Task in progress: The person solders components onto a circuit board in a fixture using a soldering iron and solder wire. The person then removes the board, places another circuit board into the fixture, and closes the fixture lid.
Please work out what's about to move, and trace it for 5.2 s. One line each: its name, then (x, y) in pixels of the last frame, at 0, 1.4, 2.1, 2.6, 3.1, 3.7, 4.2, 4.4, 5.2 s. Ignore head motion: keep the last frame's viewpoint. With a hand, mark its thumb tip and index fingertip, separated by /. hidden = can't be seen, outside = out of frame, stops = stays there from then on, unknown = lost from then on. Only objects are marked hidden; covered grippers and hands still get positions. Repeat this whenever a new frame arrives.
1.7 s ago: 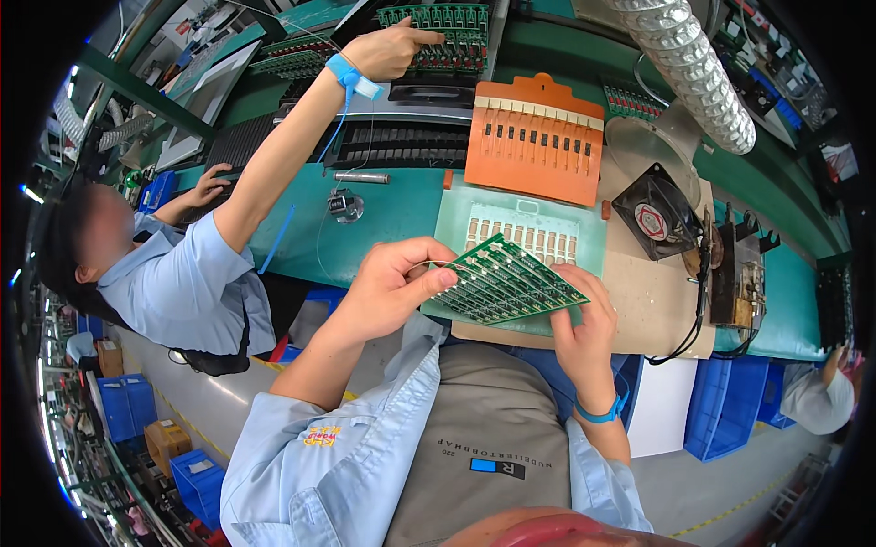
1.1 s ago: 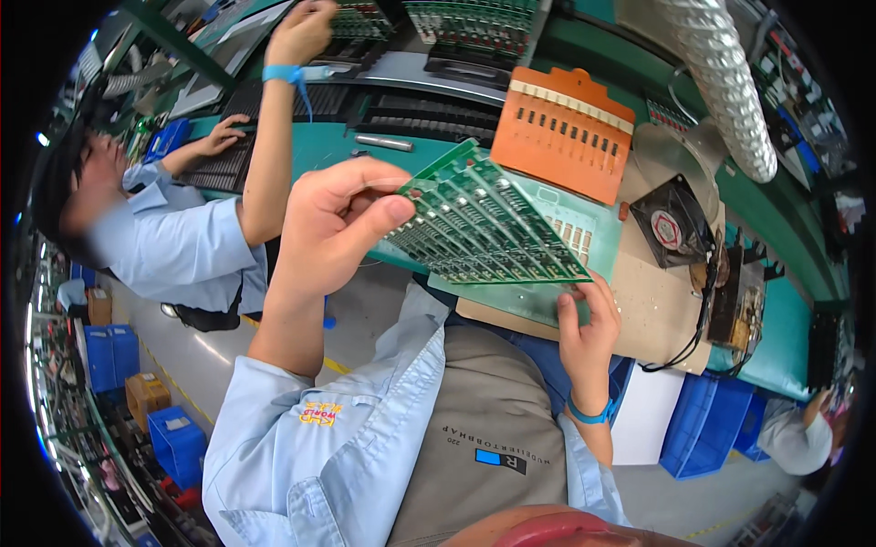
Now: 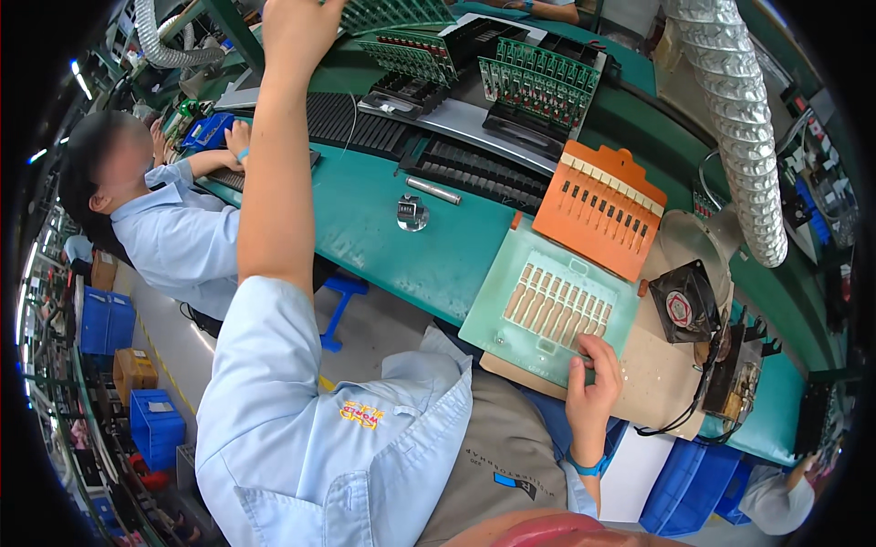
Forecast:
green circuit board panel: (394, 12) (463, 29) (483, 13) (483, 13) hidden hidden hidden hidden hidden
green circuit board panel: (531, 93) (531, 93) (531, 93) (546, 95) (550, 74) (562, 203) (538, 355) (545, 352) (560, 338)
thin solder wire: (352, 123) (386, 108) (403, 168) (435, 168) (430, 158) (477, 290) (519, 420) (495, 375) (473, 342)
left hand: (321, 4)/outside (440, 4)/(443, 7) (501, 57)/(506, 52) (517, 73)/(521, 68) (510, 39)/(514, 35) (453, 189)/(496, 185) (509, 384)/(514, 394) (511, 385)/(522, 398) (492, 321)/(497, 296)

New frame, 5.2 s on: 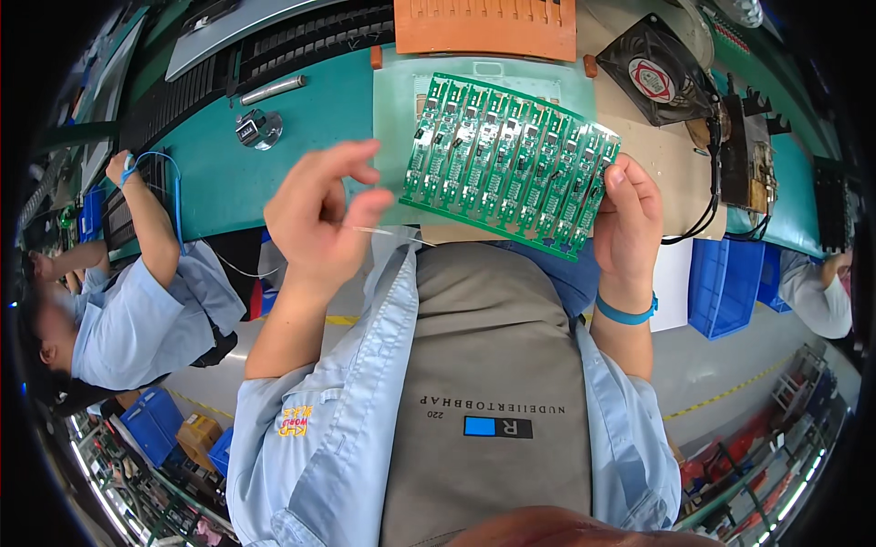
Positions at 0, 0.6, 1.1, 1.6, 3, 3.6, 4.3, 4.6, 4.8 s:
green circuit board panel: (509, 164) (475, 146) (474, 153) (475, 156) (489, 166) (512, 167) (528, 164) stops
thin solder wire: (383, 232) (376, 204) (383, 237) (382, 241) (402, 260) (420, 262) (469, 242) (469, 241) (475, 236)
left hand: (394, 192)/(381, 159) (380, 192)/(375, 162) (386, 201)/(374, 171) (390, 202)/(376, 169) (404, 217)/(390, 182) (421, 221)/(409, 184) (460, 226)/(456, 196) stops
right hand: (607, 170)/(597, 177) (597, 163)/(592, 148) (577, 172)/(599, 139) (581, 173)/(606, 136) (558, 196)/(565, 185) (550, 193)/(548, 183) (514, 191)/(510, 179) (505, 187)/(502, 177) (503, 186)/(499, 177)

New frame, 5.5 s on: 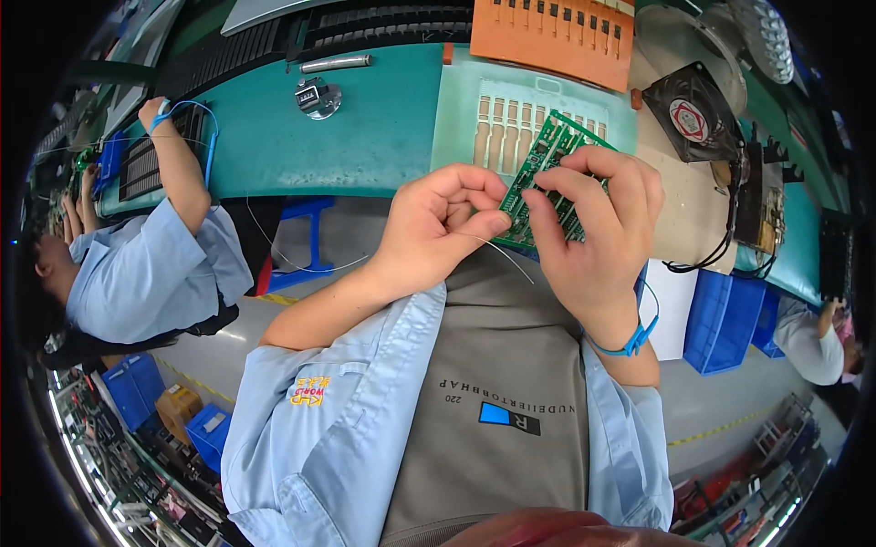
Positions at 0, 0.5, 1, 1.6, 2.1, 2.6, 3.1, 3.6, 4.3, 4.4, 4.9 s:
green circuit board panel: (558, 171) (553, 201) (554, 222) (566, 191) (557, 190) (536, 189) (535, 168) (518, 144) (488, 142) (484, 142) (438, 133)
thin solder wire: (500, 252) (522, 225) (274, 282) (266, 246) (261, 204) (381, 247) (377, 188) (273, 260) (255, 261) (252, 258) (246, 264)
left hand: (501, 225)/(502, 196) (520, 223)/(521, 206) (511, 235)/(511, 219) (487, 154)/(494, 143) (519, 116)/(527, 122) (551, 99)/(551, 104) (389, 103)/(414, 104) (418, 161)/(421, 141) (396, 157)/(398, 146) (394, 157)/(395, 146) (362, 149)/(364, 137)
right hand: (553, 195)/(552, 184) (549, 198)/(550, 183) (547, 213)/(544, 199) (621, 140)/(612, 130) (621, 112)/(604, 114) (621, 156)/(608, 155) (637, 188)/(625, 177) (610, 186)/(600, 177) (572, 195)/(572, 189) (570, 192)/(570, 186) (604, 115)/(611, 97)

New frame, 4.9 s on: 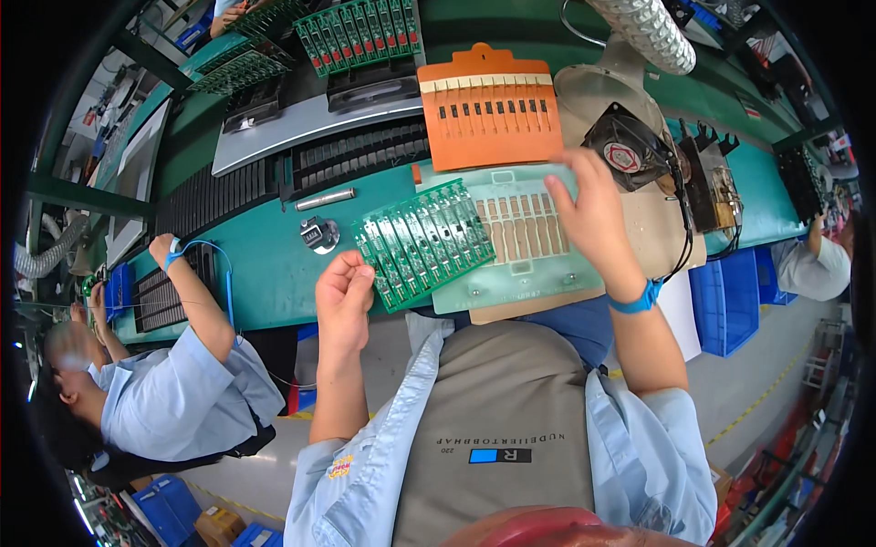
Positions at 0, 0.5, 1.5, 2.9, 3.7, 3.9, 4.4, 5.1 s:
green circuit board panel: (426, 243) (418, 254) (414, 263) (424, 271) (426, 266) (429, 264) (460, 235) (495, 226)
pale green fixture with hinged orange lid: (494, 146) (491, 148) (487, 159) (470, 116) stops
thin solder wire: (290, 383) (288, 396) (294, 390) (367, 322) (369, 314) (371, 312) (394, 252) (425, 231)
left hand: (367, 271)/(366, 260) (361, 282)/(361, 271) (358, 294)/(357, 283) (366, 301)/(366, 286) (367, 294)/(367, 281) (367, 290)/(367, 278) (392, 258)/(395, 243) (432, 239)/(436, 227)
right hand: (552, 185)/(553, 167) (538, 138)/(550, 108) (547, 136)/(554, 110) (531, 78)/(526, 63) (522, 91)/(520, 73) (524, 92)/(526, 70) (546, 210)/(535, 188) (571, 215)/(561, 196)

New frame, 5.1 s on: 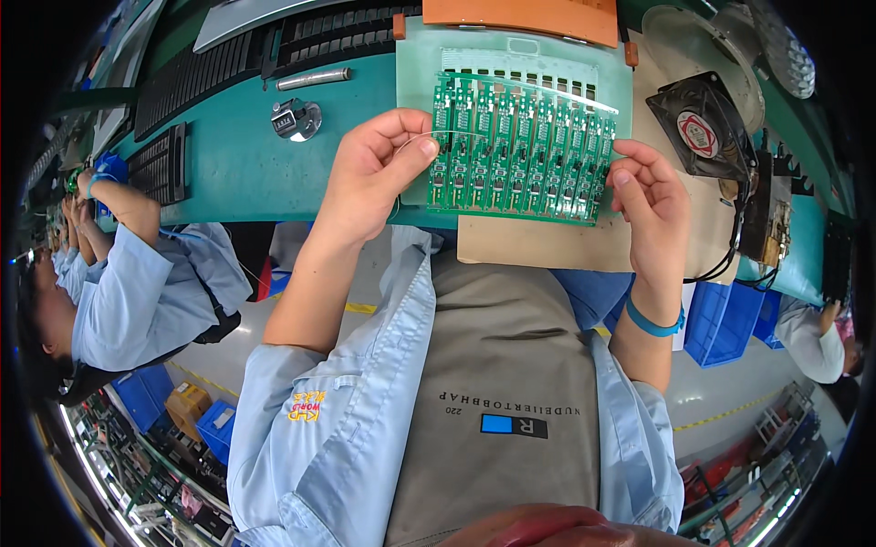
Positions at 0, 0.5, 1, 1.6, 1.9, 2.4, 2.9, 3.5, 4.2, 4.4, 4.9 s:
green circuit board panel: (520, 150) (532, 116) (529, 110) (524, 108) (525, 110) (526, 108) (519, 109) (517, 106) (520, 114) stops
thin solder wire: (427, 134) (429, 99) (450, 100) (445, 120) (448, 132) hidden hidden hidden (359, 165) (361, 169) (391, 120)
left hand: (433, 146)/(442, 132) (443, 118)/(445, 101) (431, 116)/(440, 97) (427, 128)/(437, 98) (429, 139)/(434, 104) (430, 142)/(442, 108) (428, 145)/(441, 108) (424, 138)/(439, 101) outside outside outside
right hand: (618, 171)/(613, 143) (619, 142)/(621, 113) (615, 135)/(615, 108) (608, 135)/(610, 109) (607, 135)/(610, 109) (604, 137)/(606, 111) (598, 135)/(597, 109) (608, 137)/(597, 109) (603, 158)/(595, 124) (600, 183)/(589, 151) (570, 325)/(573, 312)

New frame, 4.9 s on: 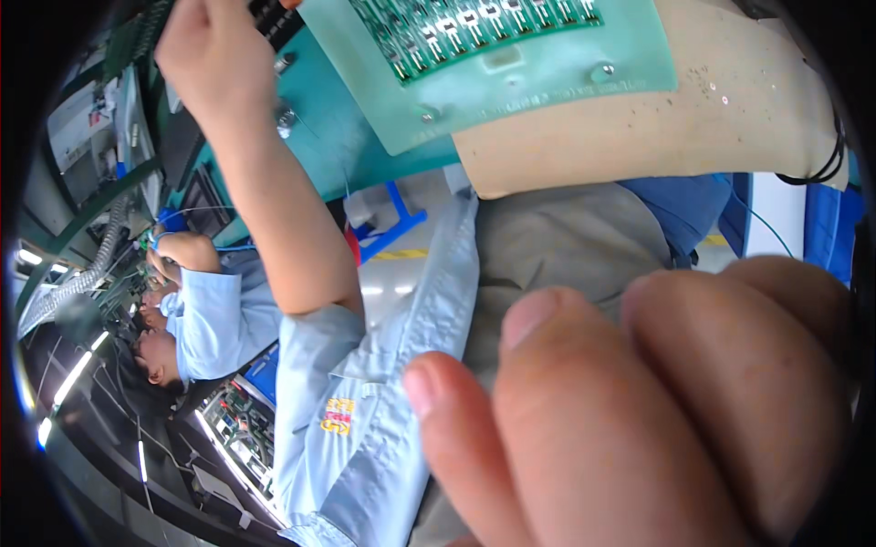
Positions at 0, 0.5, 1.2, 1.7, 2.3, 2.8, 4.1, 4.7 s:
pale green fixture with hinged orange lid: (479, 75) (479, 75) (479, 75) (479, 75) (479, 75) (479, 75) outside outside
thin solder wire: (336, 84) (336, 22) (374, 14) (401, 10) (407, 9) outside (334, 87) hidden
left hand: outside (376, 25)/(368, 12) (377, 24)/(372, 9) (410, 19)/(406, 5) (412, 18)/(405, 10) (464, 8)/(459, 4) outside (260, 80)/(248, 57)
right hand: (582, 288)/(560, 277) (526, 368)/(493, 358) (443, 352)/(389, 307) (536, 189)/(495, 172) (574, 155)/(543, 127) (585, 151)/(554, 126) (620, 147)/(599, 119) (675, 98)/(646, 54)

